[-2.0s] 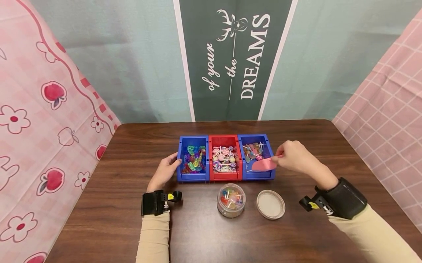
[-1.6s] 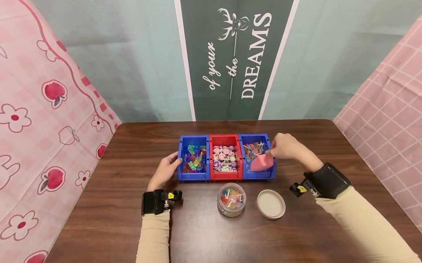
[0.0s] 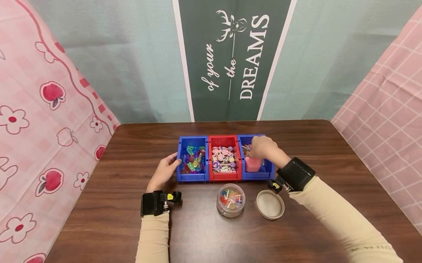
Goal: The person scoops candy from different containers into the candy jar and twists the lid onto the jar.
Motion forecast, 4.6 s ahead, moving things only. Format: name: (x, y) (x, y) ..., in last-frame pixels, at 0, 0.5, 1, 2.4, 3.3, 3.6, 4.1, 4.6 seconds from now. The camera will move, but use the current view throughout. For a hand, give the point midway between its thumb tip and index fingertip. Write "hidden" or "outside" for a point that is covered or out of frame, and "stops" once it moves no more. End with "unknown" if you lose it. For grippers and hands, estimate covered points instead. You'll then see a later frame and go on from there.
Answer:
right hand: (258, 155) (259, 162) (265, 169) (264, 173) (265, 171) (265, 171) (268, 174) (270, 175)

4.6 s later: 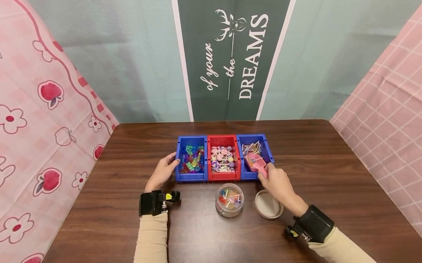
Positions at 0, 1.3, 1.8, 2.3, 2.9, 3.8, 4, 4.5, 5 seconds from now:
pink plastic scoop: (258, 164) (260, 164) (260, 163) (260, 160) (257, 168) (258, 196) (258, 198) (258, 194) (258, 190)
right hand: (269, 175) (271, 175) (272, 174) (274, 172) (274, 179) (279, 205) (279, 206) (277, 200) (276, 196)

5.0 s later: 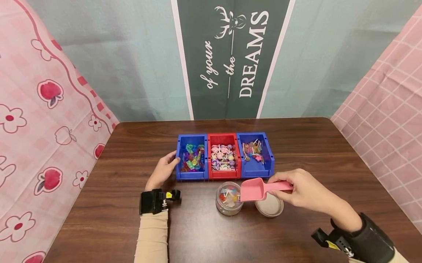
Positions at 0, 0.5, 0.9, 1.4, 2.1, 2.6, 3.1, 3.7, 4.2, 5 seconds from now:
pink plastic scoop: (258, 189) (258, 191) (259, 193) (259, 192) (264, 169) (261, 165) (255, 165) (253, 164) (251, 162) (252, 159)
right hand: (276, 195) (276, 196) (278, 199) (276, 201) (279, 173) (275, 167) (268, 166) (266, 165) (264, 166) (262, 170)

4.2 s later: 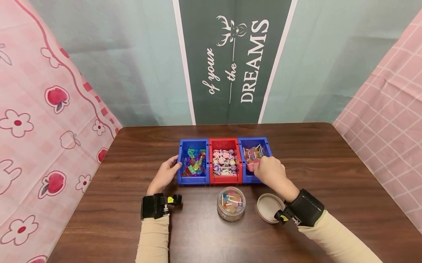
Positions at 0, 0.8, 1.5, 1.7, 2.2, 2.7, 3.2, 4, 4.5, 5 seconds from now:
pink plastic scoop: (253, 166) (254, 163) (254, 162) (254, 162) (256, 163) (257, 162) (258, 162) (261, 163) (263, 163) (267, 165)
right hand: (266, 170) (264, 174) (265, 172) (265, 171) (267, 174) (269, 174) (270, 173) (273, 175) (278, 177) (281, 178)

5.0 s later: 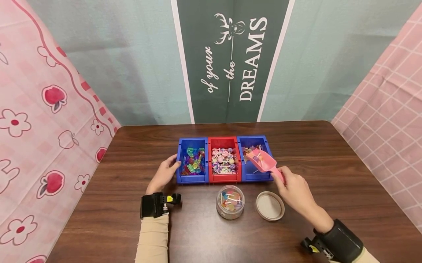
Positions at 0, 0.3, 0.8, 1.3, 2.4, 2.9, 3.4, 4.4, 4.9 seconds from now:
pink plastic scoop: (266, 163) (263, 169) (257, 183) (255, 197) (255, 194) (256, 194) (259, 188) (263, 165) (261, 163)
right hand: (280, 176) (279, 181) (275, 194) (273, 204) (270, 198) (273, 199) (276, 191) (280, 159) (273, 155)

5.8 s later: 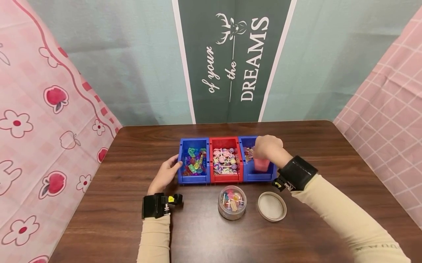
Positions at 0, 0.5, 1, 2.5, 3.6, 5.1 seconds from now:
pink plastic scoop: (261, 164) (257, 164) (259, 165) (262, 164) (267, 164) (257, 201)
right hand: (263, 154) (265, 160) (272, 169) (274, 175) (279, 177) (279, 214)

